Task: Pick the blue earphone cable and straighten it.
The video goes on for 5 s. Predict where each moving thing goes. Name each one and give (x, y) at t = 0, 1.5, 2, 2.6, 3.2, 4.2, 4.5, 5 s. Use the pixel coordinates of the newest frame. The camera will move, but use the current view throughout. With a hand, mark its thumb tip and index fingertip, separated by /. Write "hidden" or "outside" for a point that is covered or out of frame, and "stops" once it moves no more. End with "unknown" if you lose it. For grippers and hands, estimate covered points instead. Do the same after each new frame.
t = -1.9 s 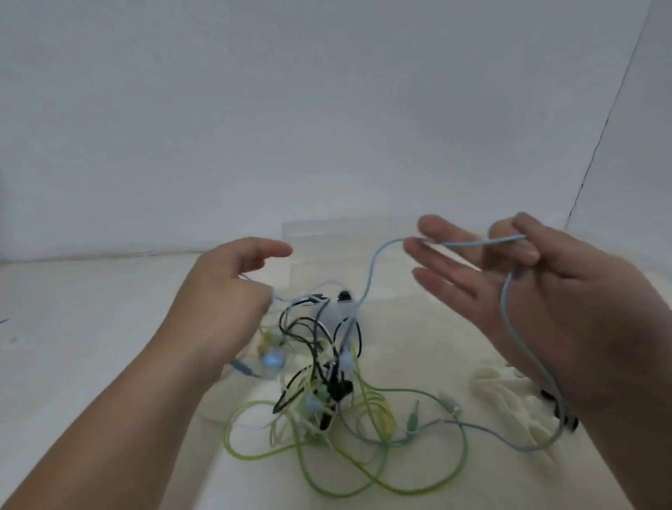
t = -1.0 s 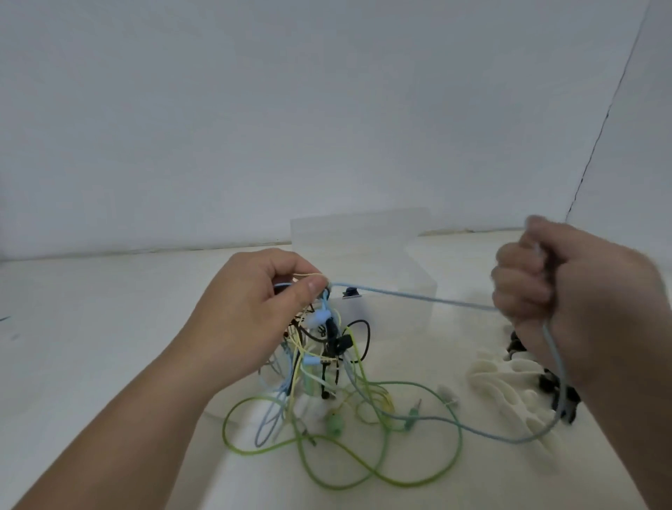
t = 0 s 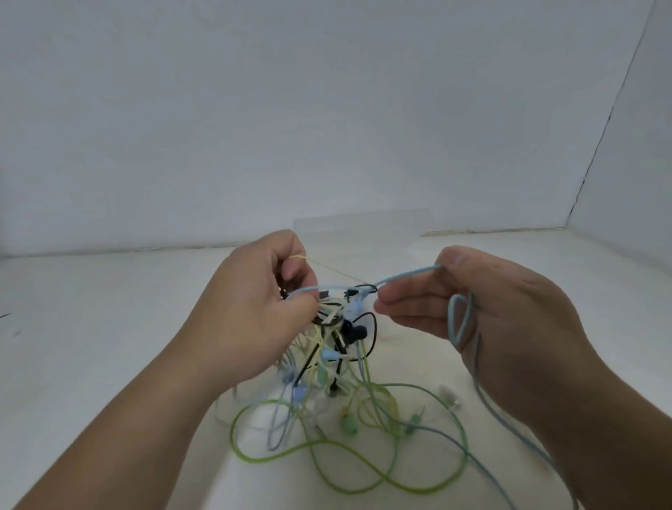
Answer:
blue earphone cable: (425, 270) (454, 255) (447, 245) (447, 256) (438, 263) (413, 337) (497, 270) (393, 368)
tangled bunch of green, yellow, black and white earphones: (338, 384) (323, 379) (326, 391) (322, 385) (323, 392) (318, 392) (305, 396) (315, 407)
left hand: (309, 295)/(284, 284) (263, 299)/(269, 292) (331, 257)/(287, 287) (340, 264)/(314, 288) (334, 317)/(314, 295) (289, 262)/(307, 265) (237, 277)/(241, 264) (317, 286)/(329, 287)
right hand: (438, 253)/(414, 285) (489, 230)/(477, 249) (469, 236)/(457, 251) (487, 236)/(454, 242) (462, 237)/(422, 255) (376, 360)/(384, 362) (467, 276)/(473, 289) (398, 323)/(393, 320)

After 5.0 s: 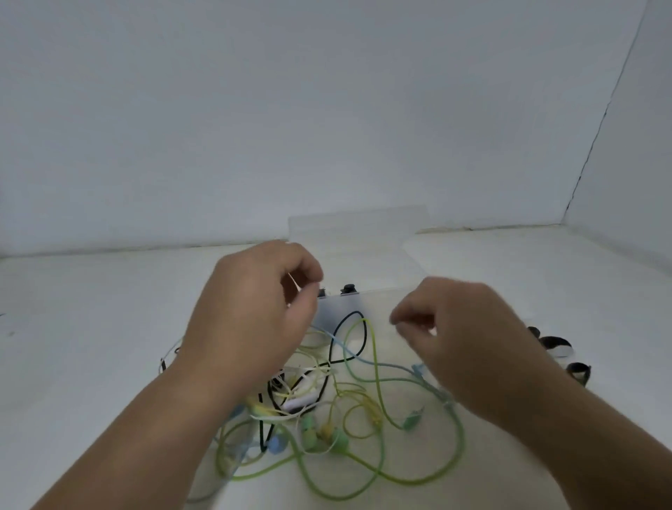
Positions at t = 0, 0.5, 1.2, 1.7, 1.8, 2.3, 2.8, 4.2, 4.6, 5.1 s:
blue earphone cable: (388, 365) (389, 276) (378, 274) (368, 314) (369, 314) (434, 242) (442, 274) (352, 373) (335, 335) (353, 346)
tangled bunch of green, yellow, black and white earphones: (310, 405) (312, 413) (305, 409) (308, 409) (307, 410) (299, 404) (296, 401) (291, 393) (295, 400) (312, 405)
left hand: (312, 283)/(324, 284) (379, 305)/(377, 298) (334, 290)/(340, 304) (359, 301)/(377, 285) (356, 305)/(367, 294) (292, 311)/(305, 312) (283, 320)/(279, 329) (277, 242)/(286, 293) (310, 260)/(310, 312) (333, 292)/(300, 333)
right hand: (393, 320)/(388, 317) (395, 279)/(396, 299) (438, 303)/(409, 231) (350, 339)/(344, 333) (344, 332)/(349, 342) (555, 213)/(560, 228) (539, 216)/(544, 234) (380, 359)/(353, 352) (328, 358)/(320, 336) (352, 300)/(341, 313)

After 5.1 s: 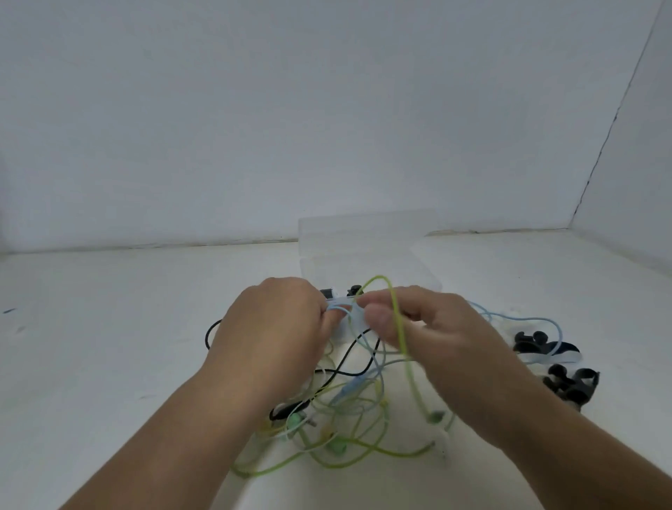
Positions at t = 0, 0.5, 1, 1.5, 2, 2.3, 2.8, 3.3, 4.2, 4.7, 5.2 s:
blue earphone cable: (362, 347) (385, 320) (410, 319) (427, 367) (458, 340) (457, 328) (463, 322) (458, 328) (449, 375) (458, 385) (459, 322)
tangled bunch of green, yellow, black and white earphones: (320, 405) (351, 426) (316, 391) (326, 402) (326, 396) (309, 384) (331, 403) (329, 404) (331, 404) (330, 403) (330, 398)
left hand: (342, 292)/(308, 333) (392, 365)/(421, 287) (275, 248)/(286, 243) (399, 323)/(395, 296) (333, 319)/(357, 297) (258, 289)/(269, 249) (337, 321)/(379, 284) (351, 296)/(368, 306) (376, 312)/(379, 269) (379, 333)/(387, 280) (325, 284)/(341, 287)
right hand: (363, 301)/(350, 314) (380, 319)/(384, 343) (386, 314)/(386, 314) (393, 294)/(384, 320) (425, 274)/(415, 298) (439, 284)/(440, 301) (439, 269)/(429, 284) (429, 274)/(417, 290) (418, 294)/(415, 315) (421, 310)/(428, 320) (442, 266)/(445, 288)

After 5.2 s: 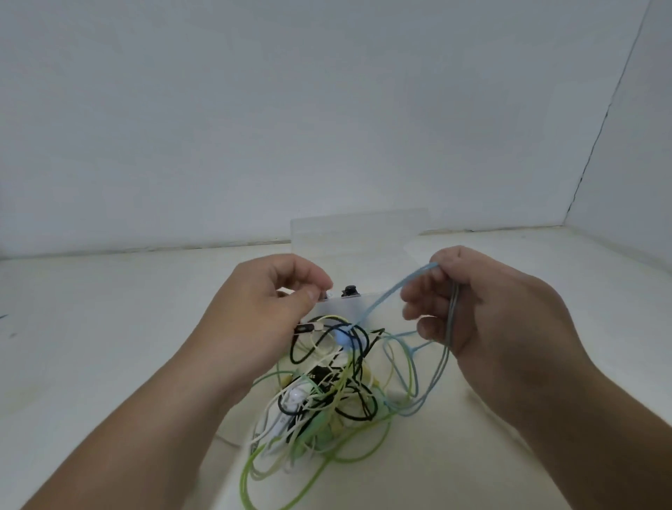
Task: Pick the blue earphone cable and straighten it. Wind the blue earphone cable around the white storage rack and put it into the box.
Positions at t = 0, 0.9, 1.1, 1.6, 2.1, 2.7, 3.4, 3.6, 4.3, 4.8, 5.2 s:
blue earphone cable: (449, 321) (450, 318) (448, 322) (446, 328) (419, 359) (421, 359) (434, 323) (459, 325) (493, 340) (471, 325) (475, 345)
tangled bunch of green, yellow, black and white earphones: (323, 400) (324, 398) (325, 397) (323, 397) (321, 391) (324, 391) (310, 393) (351, 424) (273, 357) stops
white cable storage rack: hidden (504, 417) (504, 417) (504, 417) (504, 417) (504, 417) (504, 417) (504, 417) (504, 417) (469, 385) (437, 356)
left hand: (317, 285)/(332, 288) (327, 280)/(345, 307) (344, 284)/(339, 315) (322, 281)/(327, 295) (315, 271)/(320, 280) (314, 271)/(294, 250) (244, 280)/(250, 254) (410, 336)/(401, 325) (479, 387)/(493, 387) (507, 431)/(472, 397) (450, 347)/(456, 299)
right hand: (433, 265)/(435, 287) (471, 266)/(485, 286) (471, 263)/(480, 279) (456, 282)/(471, 297) (430, 316)/(421, 338) (432, 317)/(446, 340) (489, 224)/(449, 219) (496, 212)/(462, 198) (506, 249)/(484, 232) (477, 255)/(458, 245) (472, 255)/(450, 251)

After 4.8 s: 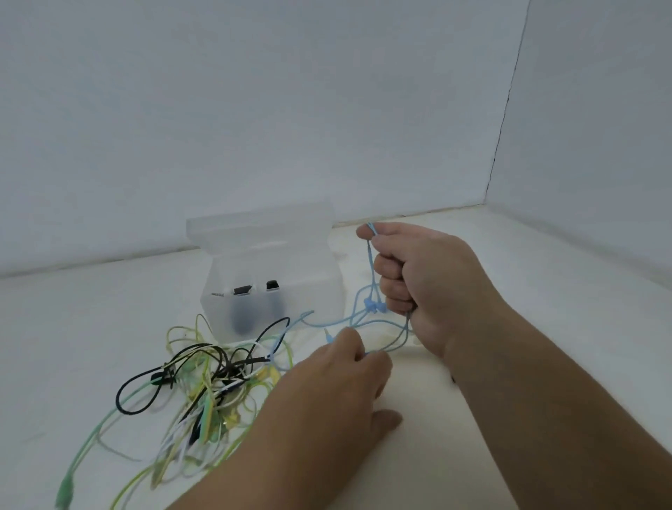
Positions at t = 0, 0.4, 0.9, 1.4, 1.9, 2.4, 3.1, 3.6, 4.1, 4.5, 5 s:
blue earphone cable: (374, 310) (373, 329) (301, 345) (345, 332) (361, 324) (371, 316) (362, 301) (362, 306) (346, 317) (361, 315) (346, 304)
white cable storage rack: (370, 368) (332, 345) (291, 279) (338, 313) (347, 331) (339, 317) (327, 316) (338, 321) (333, 304) (350, 354) (323, 286)
left hand: (406, 405)/(373, 379) (330, 337)/(336, 289) (274, 265)/(270, 254) (325, 324)/(334, 297) (332, 323)/(347, 319) (317, 325)/(342, 265) (319, 324)/(328, 291) (330, 335)/(339, 303) (321, 322)/(328, 284) (333, 359)/(355, 331) (308, 296)/(313, 268)
right hand: (374, 243)/(357, 235) (367, 243)/(345, 242) (295, 289)/(305, 313) (332, 233)/(333, 254) (381, 212)/(374, 232) (398, 203)/(381, 218) (406, 206)/(396, 226) (408, 211)/(396, 233) (361, 251)/(357, 284) (388, 218)/(380, 255) (371, 243)/(366, 274)

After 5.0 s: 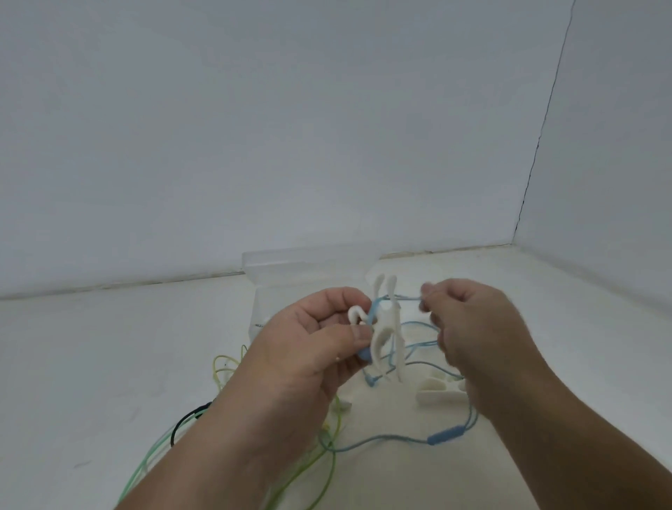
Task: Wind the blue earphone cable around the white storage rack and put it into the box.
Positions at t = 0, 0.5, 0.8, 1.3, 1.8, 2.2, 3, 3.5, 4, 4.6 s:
blue earphone cable: (404, 347) (342, 366) (363, 361) (409, 347) (362, 345) (354, 343) (403, 354) (337, 325) (362, 321) (384, 339)
white cable storage rack: (384, 328) (318, 297) (342, 314) (393, 357) (340, 298) (338, 320) (398, 357) (323, 303) (330, 315) (365, 352)
left hand: (379, 340)/(385, 313) (314, 303)/(315, 284) (335, 323)/(342, 310) (392, 369)/(396, 350) (349, 319)/(335, 290) (334, 325)/(337, 311) (399, 377)/(398, 344) (321, 308)/(321, 291) (320, 322)/(331, 308) (367, 356)/(372, 341)
right hand: (422, 285)/(416, 316) (341, 360)/(352, 411) (369, 324)/(370, 357) (424, 265)/(418, 301) (362, 337)/(362, 383) (352, 360)/(352, 392) (403, 284)/(406, 320) (345, 357)/(352, 395) (377, 312)/(398, 343) (385, 285)/(404, 332)

